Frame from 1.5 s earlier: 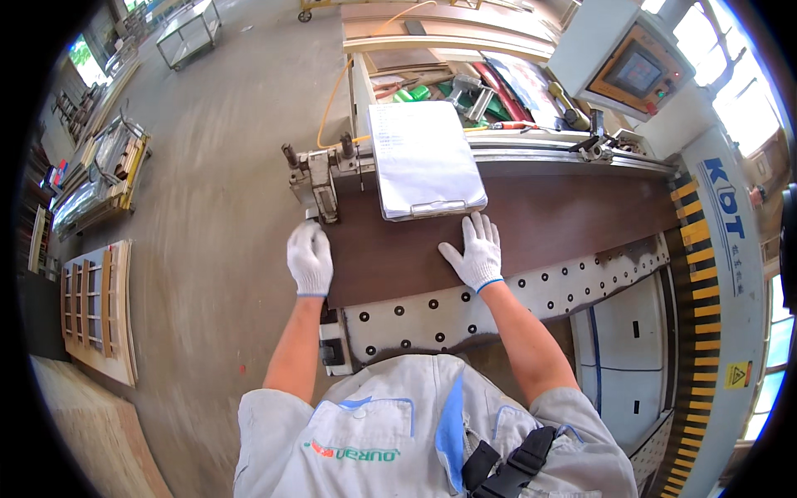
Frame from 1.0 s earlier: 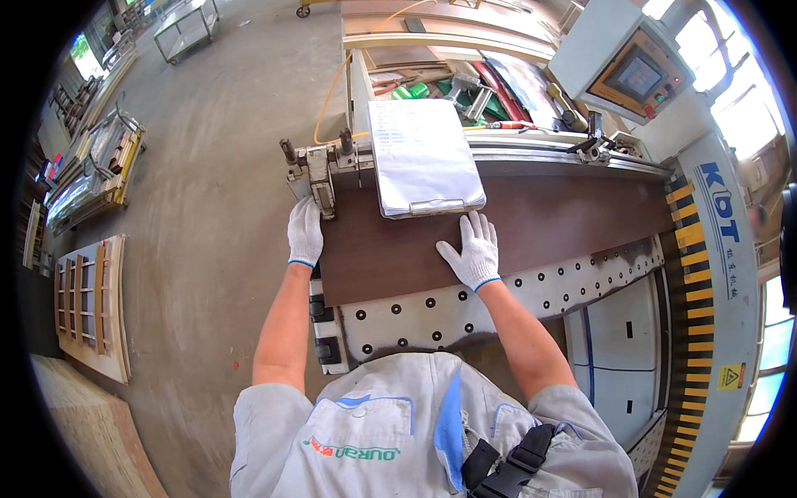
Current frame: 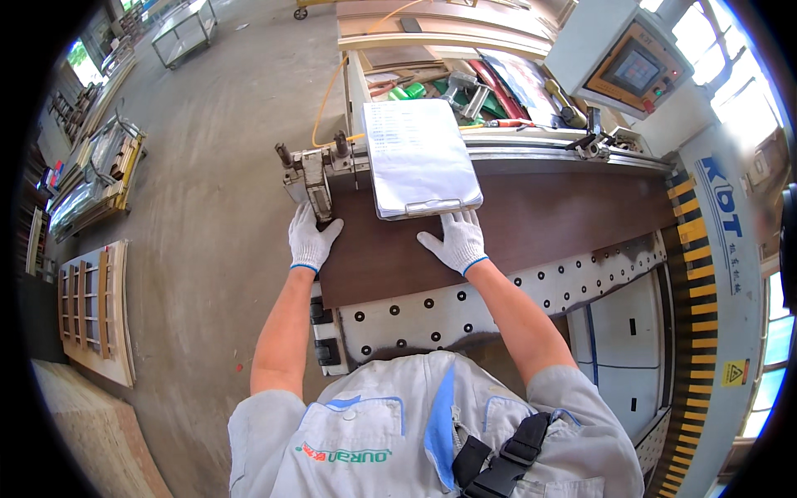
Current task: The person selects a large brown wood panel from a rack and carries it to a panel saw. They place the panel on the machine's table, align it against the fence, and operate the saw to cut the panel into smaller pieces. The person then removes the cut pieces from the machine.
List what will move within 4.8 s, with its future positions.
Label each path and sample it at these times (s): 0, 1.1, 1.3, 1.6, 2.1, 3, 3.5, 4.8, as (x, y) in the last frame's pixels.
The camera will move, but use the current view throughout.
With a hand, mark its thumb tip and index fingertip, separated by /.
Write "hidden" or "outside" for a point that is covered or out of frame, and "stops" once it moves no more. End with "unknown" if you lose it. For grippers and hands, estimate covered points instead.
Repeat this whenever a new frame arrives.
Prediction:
long brown wood boards (bunch): (508, 222) (527, 229) (540, 248) (579, 290) (599, 310) (567, 304) (559, 316) (592, 468)
right hand: (422, 236)/(445, 201) (423, 260)/(448, 225) (427, 278)/(451, 246) (484, 340)/(523, 331) (473, 363)/(471, 343) (462, 321)/(460, 319) (434, 339)/(435, 329) (564, 461)/(564, 451)

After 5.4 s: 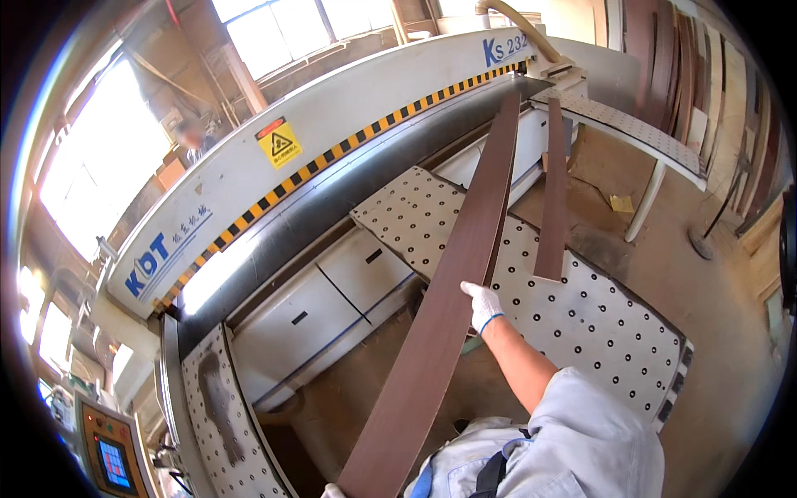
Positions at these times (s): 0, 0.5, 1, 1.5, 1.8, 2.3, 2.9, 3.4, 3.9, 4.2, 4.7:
long brown wood boards (bunch): (458, 276) (474, 218) (276, 279) stops
narrow brown wood board: hidden hidden hidden hidden hidden hidden hidden hidden hidden (174, 313) (215, 383)
left hand: (330, 484)/(334, 484) (421, 356)/(419, 346) (382, 473)/(381, 471) outside outside outside outside outside outside outside outside
right hand: (462, 281)/(462, 284) (479, 266)/(495, 264) (358, 345)/(355, 324) (250, 472)/(241, 458) (235, 466)/(231, 456) (221, 377)/(224, 373) (215, 363)/(217, 347) (206, 369)/(207, 354) (208, 378)/(206, 360) unknown

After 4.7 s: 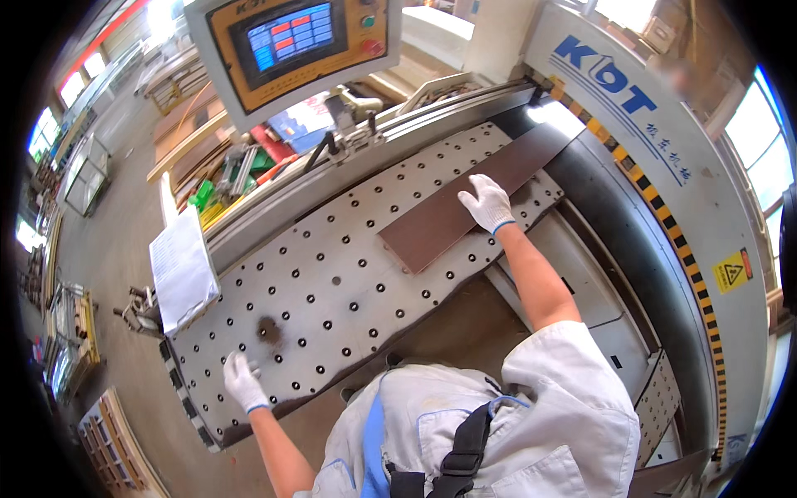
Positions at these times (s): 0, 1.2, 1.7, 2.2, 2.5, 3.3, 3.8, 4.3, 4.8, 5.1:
narrow brown wood board: (492, 189) (300, 303) (245, 289) (244, 282) (247, 275) (277, 259) (354, 203) (359, 196) (312, 225) (274, 263)
left hand: (239, 355)/(236, 350) (172, 323)/(166, 330) (176, 345)/(166, 337) (195, 360)/(174, 353) (197, 357)/(176, 350) (203, 354)/(178, 345) (235, 332)/(216, 313) (229, 332)/(213, 318) (247, 312)/(228, 305) (250, 315)/(231, 312)
right hand: (463, 194)/(475, 176) (287, 318)/(293, 287) (271, 278)/(278, 249) (275, 265)/(281, 240) (279, 263)/(286, 238) (336, 236)/(356, 216) (369, 226)/(406, 203) (361, 231)/(394, 205) (367, 66)/(393, 36) (362, 47)/(395, 17)

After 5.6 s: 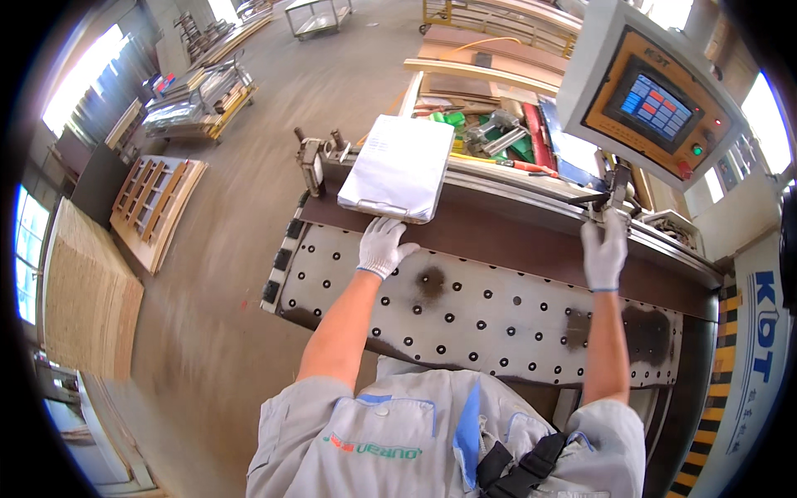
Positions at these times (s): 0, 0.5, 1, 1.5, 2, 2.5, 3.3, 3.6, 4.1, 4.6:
narrow brown wood board: (504, 242) (499, 243) (493, 246) (480, 238) (476, 238) (475, 238) (490, 243) (489, 241) (480, 238) (490, 243)
metal flip stop: (311, 168) (311, 168) (311, 168) (311, 168) (311, 168) (311, 168) (318, 162) (321, 114) (329, 122) (329, 122)
left hand: (415, 246)/(402, 227) (416, 248)/(404, 229) (373, 249)/(367, 232) (327, 231)/(314, 212) (325, 233)/(313, 212) (325, 234)/(313, 211) (308, 164)/(317, 171) (290, 118)/(305, 118) (330, 213)/(316, 201) (323, 203)/(314, 202)
right hand: (588, 226)/(607, 212) (522, 274)/(553, 250) (515, 277)/(553, 268) (487, 268)/(536, 266) (486, 268)/(534, 267) (487, 269)/(535, 267) (485, 268)/(533, 266) (484, 266)/(533, 264) (483, 268)/(532, 266) (478, 266)/(524, 262)

